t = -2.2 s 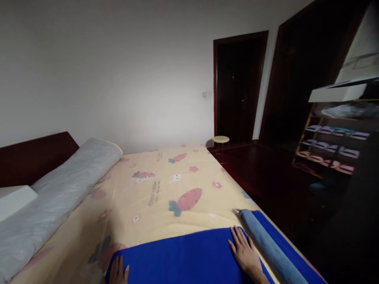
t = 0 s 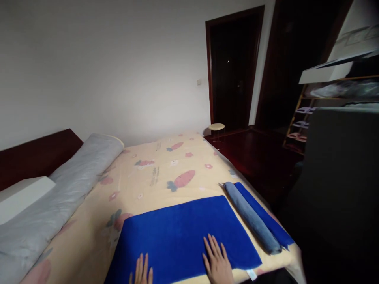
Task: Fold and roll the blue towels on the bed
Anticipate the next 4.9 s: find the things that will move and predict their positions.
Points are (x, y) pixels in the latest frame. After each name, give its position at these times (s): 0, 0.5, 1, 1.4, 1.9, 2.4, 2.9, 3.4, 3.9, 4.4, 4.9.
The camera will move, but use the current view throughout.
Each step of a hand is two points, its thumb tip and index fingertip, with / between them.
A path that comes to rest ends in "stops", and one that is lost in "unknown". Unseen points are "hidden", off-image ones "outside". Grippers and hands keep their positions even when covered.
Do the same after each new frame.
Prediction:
right hand: (203, 254)/(203, 237) (238, 252)/(244, 238) (207, 253)/(206, 236) (187, 251)/(185, 235) (228, 246)/(231, 230) (228, 246)/(231, 230) (187, 259)/(183, 242) (232, 251)/(239, 235) (184, 238)/(182, 226) (216, 231)/(218, 217) (185, 222)/(183, 211)

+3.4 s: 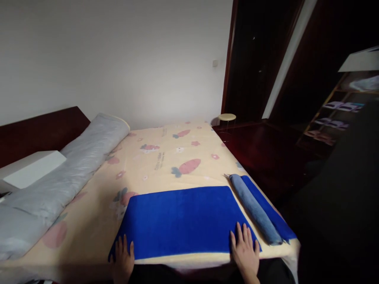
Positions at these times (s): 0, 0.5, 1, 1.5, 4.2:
blue towel with white tag: (182, 221) (182, 221) (182, 221) (182, 221) (183, 191)
left hand: (130, 243)/(123, 236) (177, 218)/(178, 207) (139, 225)/(135, 215) (166, 205)/(166, 196) (144, 160)/(143, 164)
right hand: (231, 237)/(239, 224) (186, 220)/(184, 210) (217, 217)/(220, 206) (187, 206)/(185, 196) (219, 185)/(215, 182)

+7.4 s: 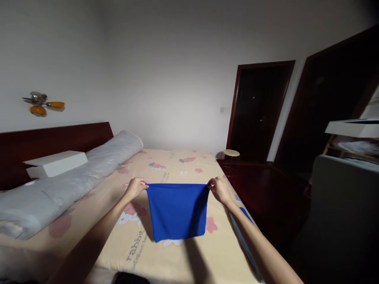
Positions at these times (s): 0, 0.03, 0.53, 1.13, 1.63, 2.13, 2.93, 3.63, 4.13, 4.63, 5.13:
blue towel with white tag: (178, 210) (178, 210) (178, 194) (180, 225) (181, 236) stops
left hand: (151, 186)/(149, 185) (151, 187)/(149, 186) (154, 171)/(153, 171) (150, 245)/(155, 246) (147, 264)/(153, 268) (156, 275)/(156, 270) (166, 259)/(165, 243) (164, 259)/(163, 244) (175, 258)/(175, 244) (172, 250)/(174, 236) (165, 246)/(163, 234)
right hand: (209, 186)/(207, 185) (209, 186)/(207, 185) (199, 168)/(201, 172) (210, 245)/(208, 243) (217, 272)/(211, 266) (213, 274)/(208, 264) (191, 266)/(200, 254) (197, 268)/(201, 253) (184, 259)/(184, 244) (184, 249)/(183, 235) (196, 249)/(200, 239)

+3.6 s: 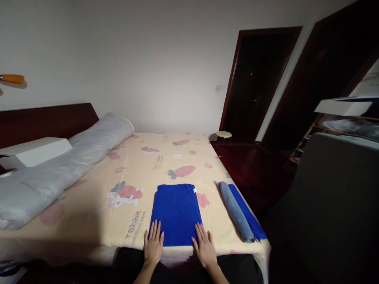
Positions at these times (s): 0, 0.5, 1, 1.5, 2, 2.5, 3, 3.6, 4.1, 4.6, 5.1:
left hand: (161, 232)/(160, 220) (172, 230)/(171, 219) (169, 224)/(170, 213) (162, 222)/(160, 212) (161, 220)/(162, 210) (169, 218)/(171, 207) (159, 216)/(159, 208) (163, 208)/(164, 199) (165, 196)/(163, 189) (168, 193)/(168, 187) (172, 194)/(173, 187)
right hand: (191, 236)/(195, 224) (180, 230)/(179, 218) (180, 223)/(178, 211) (190, 222)/(194, 213) (183, 217)/(183, 208) (173, 217)/(171, 208) (183, 210)/(186, 202) (183, 204)/(184, 197) (184, 195)/(186, 189) (181, 193)/(183, 187) (178, 193)/(177, 186)

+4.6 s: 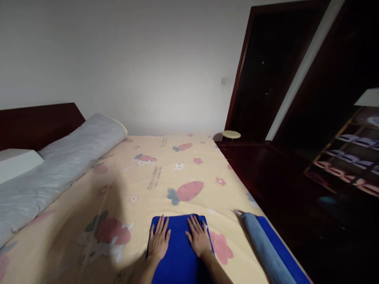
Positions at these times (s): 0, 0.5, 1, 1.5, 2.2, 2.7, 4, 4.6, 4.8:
left hand: (168, 231)/(168, 218) (173, 233)/(175, 219) (160, 230)/(156, 218) (166, 247)/(166, 233) outside/(157, 270) outside outside outside outside
right hand: (186, 231)/(188, 218) (182, 234)/(180, 220) (197, 225)/(200, 214) (191, 245)/(193, 230) outside/(194, 271) outside outside outside outside

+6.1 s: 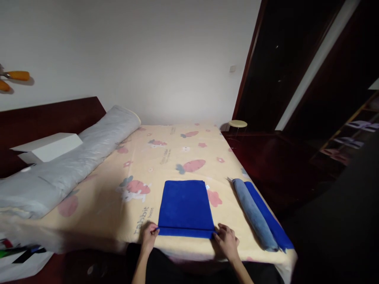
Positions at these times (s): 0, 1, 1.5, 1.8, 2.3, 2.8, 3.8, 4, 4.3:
left hand: (161, 226)/(158, 229) (168, 230)/(164, 235) (175, 232)/(176, 227) (179, 231)/(175, 226) (166, 229)/(166, 235) (158, 239)/(163, 233) (158, 223)/(160, 221) (159, 227)/(164, 222) (168, 222)/(167, 223)
right hand: (215, 232)/(215, 231) (210, 234)/(210, 236) (209, 235)/(202, 229) (190, 233)/(187, 234) (207, 234)/(205, 236) (217, 243)/(210, 234) (215, 225)/(212, 220) (214, 228)/(209, 223) (206, 225)/(206, 224)

